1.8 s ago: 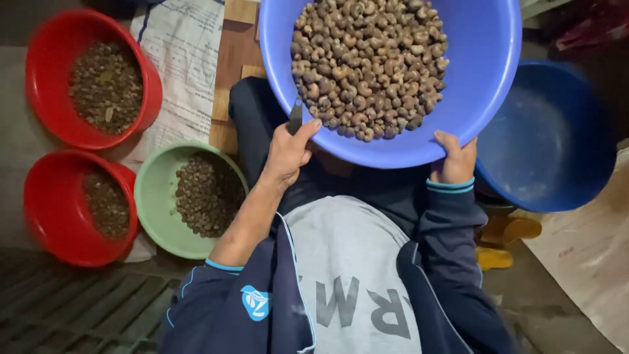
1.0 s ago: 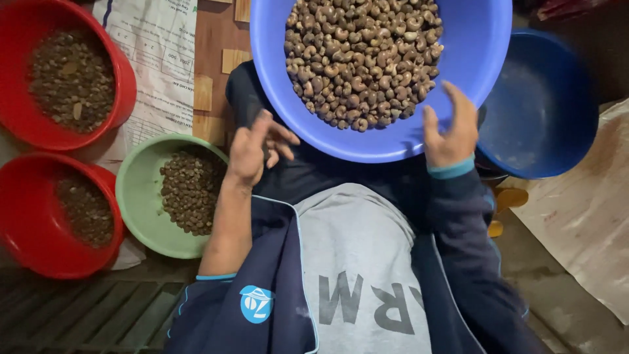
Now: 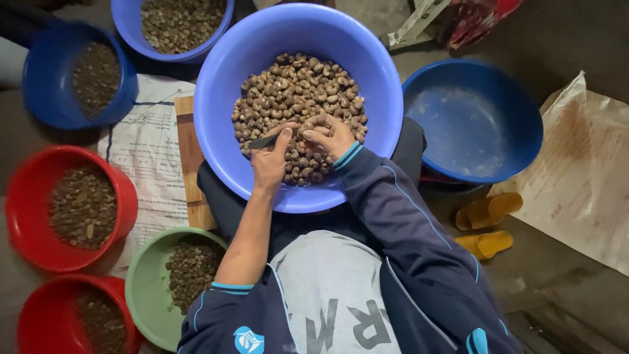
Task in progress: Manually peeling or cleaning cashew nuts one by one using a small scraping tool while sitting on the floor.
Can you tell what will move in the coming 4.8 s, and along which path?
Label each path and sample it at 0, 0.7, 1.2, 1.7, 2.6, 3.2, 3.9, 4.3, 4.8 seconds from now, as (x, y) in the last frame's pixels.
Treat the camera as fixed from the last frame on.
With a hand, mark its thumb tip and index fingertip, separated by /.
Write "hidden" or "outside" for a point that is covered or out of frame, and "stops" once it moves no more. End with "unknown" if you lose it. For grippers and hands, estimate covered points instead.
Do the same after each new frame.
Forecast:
small dark scraping knife: (269, 141) (277, 142) (269, 146) (260, 129) (262, 130) (261, 131) (264, 133) (256, 123) (250, 124)
empty dark blue basin: (470, 121) (470, 121) (470, 121) (470, 121) (465, 163) (516, 247) (503, 250) (468, 224) (468, 224)
brown cashew nut: (302, 129) (312, 133) (305, 136) (461, 160) hidden hidden hidden hidden hidden
left hand: (290, 130)/(293, 125) (306, 125)/(307, 135) (292, 142)/(296, 134) (269, 122)/(285, 123) (272, 123)/(281, 122) (273, 124)/(280, 124) (276, 125)/(282, 126) (267, 119)/(276, 115) (267, 119)/(269, 111)
right hand: (308, 133)/(310, 122) (313, 140)/(322, 127) (304, 144)/(316, 134) (446, 152)/(458, 155) (458, 193)/(456, 194) (466, 280)/(457, 278) (435, 226)/(438, 240) unknown

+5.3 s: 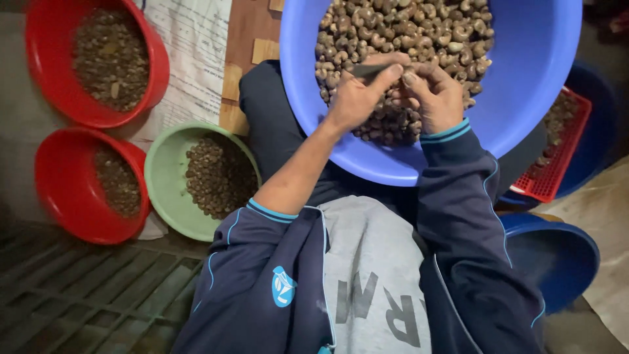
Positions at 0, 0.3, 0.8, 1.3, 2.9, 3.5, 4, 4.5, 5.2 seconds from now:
small dark scraping knife: (371, 71) (372, 70) (371, 71) (376, 80) (360, 59) (364, 52) (380, 59) (380, 63) (395, 84)
left hand: (395, 72)/(404, 60) (396, 73)/(407, 61) (396, 72)/(405, 58) (400, 80)/(409, 65) (380, 63)/(386, 55) (382, 55)/(387, 43) (385, 57)/(386, 45) (387, 62)/(388, 50) (408, 88)/(413, 74)
right hand: (410, 79)/(409, 70) (417, 76)/(411, 71) (419, 74)/(414, 70) (411, 79)/(415, 60) (565, 164)/(558, 159) unknown

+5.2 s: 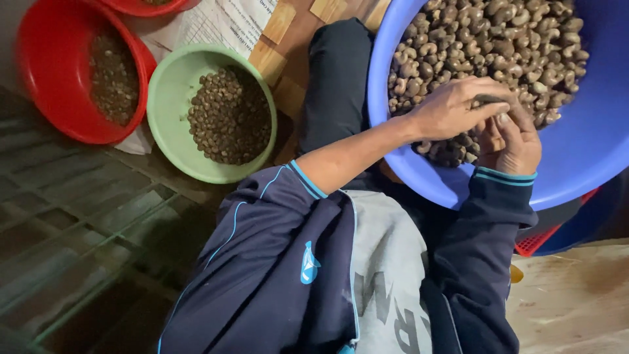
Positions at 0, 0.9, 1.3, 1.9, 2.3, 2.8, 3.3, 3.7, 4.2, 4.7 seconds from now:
small dark scraping knife: (488, 99) (478, 87) (494, 80) (453, 40) (483, 52) (484, 63) (496, 90) (491, 95) (486, 83) hidden
brown cashew nut: (505, 108) (561, 149) hidden hidden hidden hidden hidden hidden hidden hidden
left hand: (501, 110)/(512, 98) (502, 99)/(514, 91) (516, 92)/(522, 84) (482, 51)/(470, 64) (504, 58)/(506, 47) (501, 69)/(506, 60) (514, 102)/(522, 94) (506, 108)/(518, 98) (506, 97)/(518, 88) (462, 58)/(460, 63)
right hand: (507, 117)/(509, 99) (552, 159)/(571, 148) (504, 267)/(503, 264) (625, 216)/outside (477, 94)/(512, 60) (482, 123)/(491, 105) (513, 115)/(517, 93) (514, 111)/(522, 93) (509, 109)/(523, 99) (586, 193)/(603, 194)

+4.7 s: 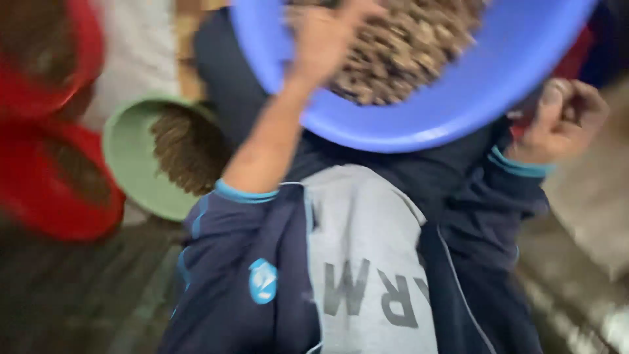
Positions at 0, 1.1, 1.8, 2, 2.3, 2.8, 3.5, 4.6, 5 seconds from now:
left hand: (354, 15)/(357, 20) outside outside outside outside outside outside outside outside
right hand: (551, 94)/(569, 88) (405, 5)/(418, 9) (385, 32)/outside (392, 29)/(397, 6) outside outside outside (527, 150)/(539, 147) (436, 14)/outside

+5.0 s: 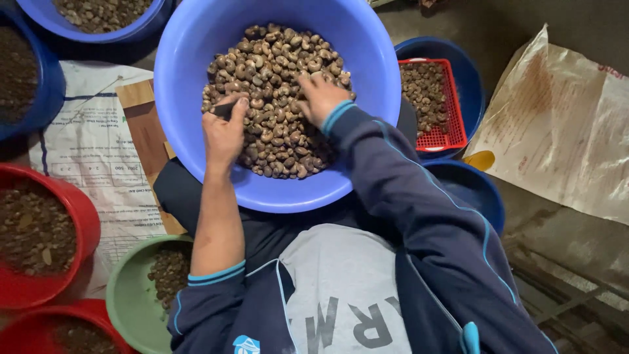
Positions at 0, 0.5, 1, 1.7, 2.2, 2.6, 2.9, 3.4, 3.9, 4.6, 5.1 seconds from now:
small dark scraping knife: (225, 109) (229, 108) (233, 116) (238, 125) (247, 120) (243, 120) (240, 111) (243, 111) (246, 109) (254, 112) (245, 111)
brown cashew nut: hidden hidden (266, 100) (273, 112) (276, 114) hidden hidden hidden hidden hidden hidden
left hand: (245, 100)/(248, 97) (250, 100)/(253, 95) (250, 106)/(254, 95) (254, 121)/(257, 110) (261, 119)/(263, 109) (255, 113)/(257, 122) (259, 102)/(261, 96) (262, 102)/(263, 95) (256, 104)/(258, 94) (270, 108)/(273, 99) (265, 105)/(270, 97)
right hand: (302, 102)/(301, 77) (290, 119)/(293, 109) (281, 99)/(279, 94) (275, 115)/(266, 105) (279, 117)/(268, 106) (406, 113)/(408, 103) (440, 177)/(443, 172) (415, 114)/(418, 102) (298, 111)/(292, 78) (289, 111)/(285, 102) (289, 105)/(287, 93)

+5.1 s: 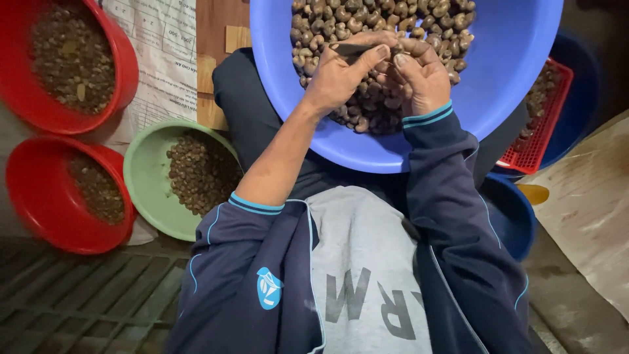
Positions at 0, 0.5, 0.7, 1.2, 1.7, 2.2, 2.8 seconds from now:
small dark scraping knife: (356, 49) (359, 51) (355, 52) (356, 41) (356, 37) outside (386, 26)
brown cashew nut: (396, 51) (399, 57) (429, 66) hidden hidden hidden hidden
left hand: (384, 53)/(394, 45) (385, 56)/(395, 46) (380, 53)/(386, 43) (385, 41)/(388, 30) (384, 37)/(390, 28) outside (421, 27)/(431, 20)
right hand: (401, 61)/(405, 45) (405, 65)/(410, 50) (433, 76)/(440, 64) (502, 200)/(503, 204) (520, 130)/(530, 123) (397, 31)/(400, 9) (410, 31)/(413, 16)

